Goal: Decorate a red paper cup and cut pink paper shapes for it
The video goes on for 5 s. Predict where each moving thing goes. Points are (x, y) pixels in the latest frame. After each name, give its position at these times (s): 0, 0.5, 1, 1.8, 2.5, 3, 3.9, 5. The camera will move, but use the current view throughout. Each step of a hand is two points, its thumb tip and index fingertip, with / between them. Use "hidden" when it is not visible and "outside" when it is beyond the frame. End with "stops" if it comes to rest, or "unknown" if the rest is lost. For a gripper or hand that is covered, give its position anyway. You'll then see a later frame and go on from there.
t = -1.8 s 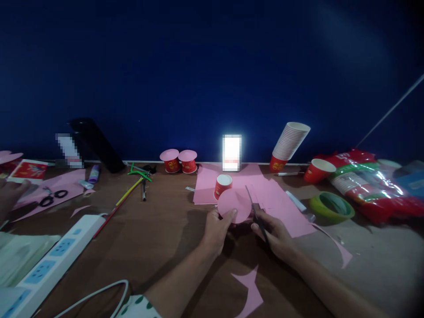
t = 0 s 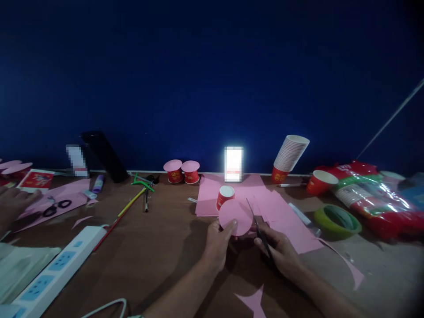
right hand: (255, 239)/(250, 227) (256, 239)/(247, 226) (256, 239)/(247, 226) (255, 239)/(248, 229) (255, 240)/(248, 229) (255, 240)/(247, 230) (255, 240)/(247, 230) (255, 240)/(251, 239)

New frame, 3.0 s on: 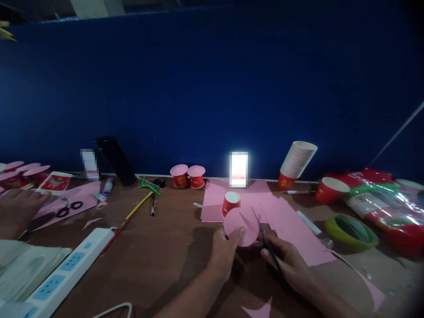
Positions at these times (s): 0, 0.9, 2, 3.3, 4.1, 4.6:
left hand: (244, 228)/(242, 226) (242, 227)/(242, 227) (243, 228)/(243, 227) (240, 226)/(240, 226) (238, 223)/(238, 225) (236, 222)/(236, 222)
right hand: (262, 249)/(253, 238) (262, 249)/(254, 238) (262, 249)/(257, 248) (262, 249)/(255, 239) stops

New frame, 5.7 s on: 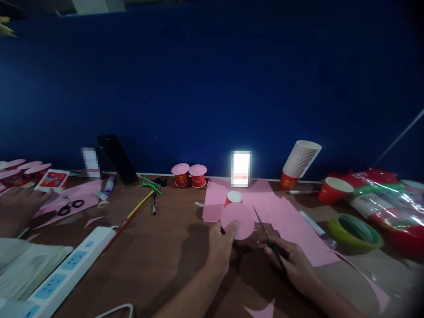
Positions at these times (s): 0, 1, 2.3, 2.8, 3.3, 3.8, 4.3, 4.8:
pink paper circle: (238, 221) (244, 228) (244, 228) (243, 227) (242, 227) (241, 224) (241, 227) (243, 229)
left hand: (237, 221)/(237, 220) (244, 227)/(243, 225) (243, 226)/(243, 225) (243, 226)/(242, 224) (242, 225)/(241, 223) (240, 225)/(238, 221) (241, 225)/(240, 222) (244, 227)/(245, 226)

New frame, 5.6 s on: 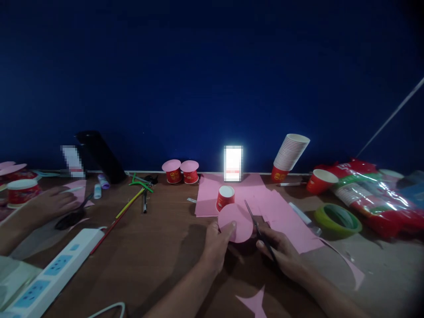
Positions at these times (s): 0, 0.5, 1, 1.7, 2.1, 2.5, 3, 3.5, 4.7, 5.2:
pink paper circle: (235, 223) (235, 223) (235, 223) (234, 222) (233, 220) (211, 207) (203, 202) (203, 202) (204, 199) (205, 198)
black-handled scissors: (258, 232) (258, 232) (259, 231) (260, 228) (262, 227) (260, 235) (246, 244) (248, 240) (242, 249) (245, 254)
left hand: (235, 221)/(236, 221) (235, 222)/(236, 221) (235, 221)/(235, 220) (233, 221)/(233, 218) (231, 220)/(231, 218) (213, 208)/(210, 205) (205, 206)/(203, 203) stops
right hand: (257, 242)/(249, 234) (257, 242)/(248, 233) (257, 240)/(249, 231) (258, 238)/(262, 237) (259, 243)/(266, 240) (258, 248)/(265, 240) (259, 259)/(261, 252) (262, 252)/(249, 235) (264, 267)/(241, 239) (255, 243)/(241, 220)

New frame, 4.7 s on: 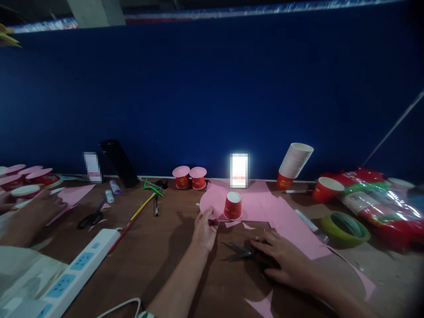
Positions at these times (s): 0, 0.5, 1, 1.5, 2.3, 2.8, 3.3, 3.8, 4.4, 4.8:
pink paper circle: (213, 204) (214, 203) (239, 232) (242, 228) (243, 230) (238, 219) (229, 214) stops
black-handled scissors: (250, 254) (253, 258) (253, 258) (253, 258) (253, 258) (253, 258) (255, 246) (257, 233) stops
upside-down red paper cup: (233, 205) (233, 205) (229, 206) (223, 195) stops
left hand: (214, 207)/(211, 210) (213, 207)/(211, 209) (237, 232)/(239, 230) (239, 228)/(240, 222) (240, 226)/(241, 216) (236, 221)/(235, 222) (228, 214)/(227, 214) stops
right hand: (272, 272)/(249, 243) (262, 247)/(249, 224) (231, 215)/(234, 195) (235, 199)/(237, 188) (254, 230)/(254, 214) (261, 247)/(253, 227) unknown

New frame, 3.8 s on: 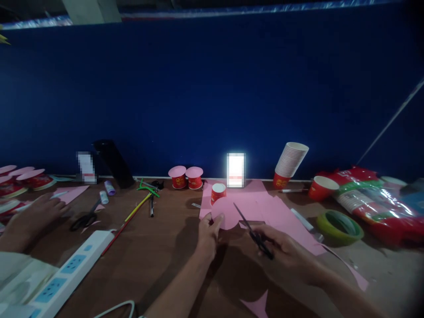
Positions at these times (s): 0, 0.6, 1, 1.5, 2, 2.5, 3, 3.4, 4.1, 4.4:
pink paper circle: (225, 214) (226, 213) (224, 210) (226, 211) (220, 207) (226, 208) (231, 213) stops
black-handled scissors: (252, 232) (252, 233) (251, 234) (250, 238) (251, 244) (252, 243) (249, 241) stops
left hand: (224, 213)/(223, 212) (225, 213)/(224, 213) (224, 213)/(223, 214) (225, 213)/(223, 217) (219, 210)/(216, 214) (225, 214)/(222, 218) (231, 218)/(230, 219) stops
right hand: (262, 243)/(249, 227) (256, 247)/(247, 231) (254, 252)/(248, 237) (252, 257)/(247, 242) (254, 262)/(250, 255) (253, 257)/(244, 245) (252, 256)/(243, 243) stops

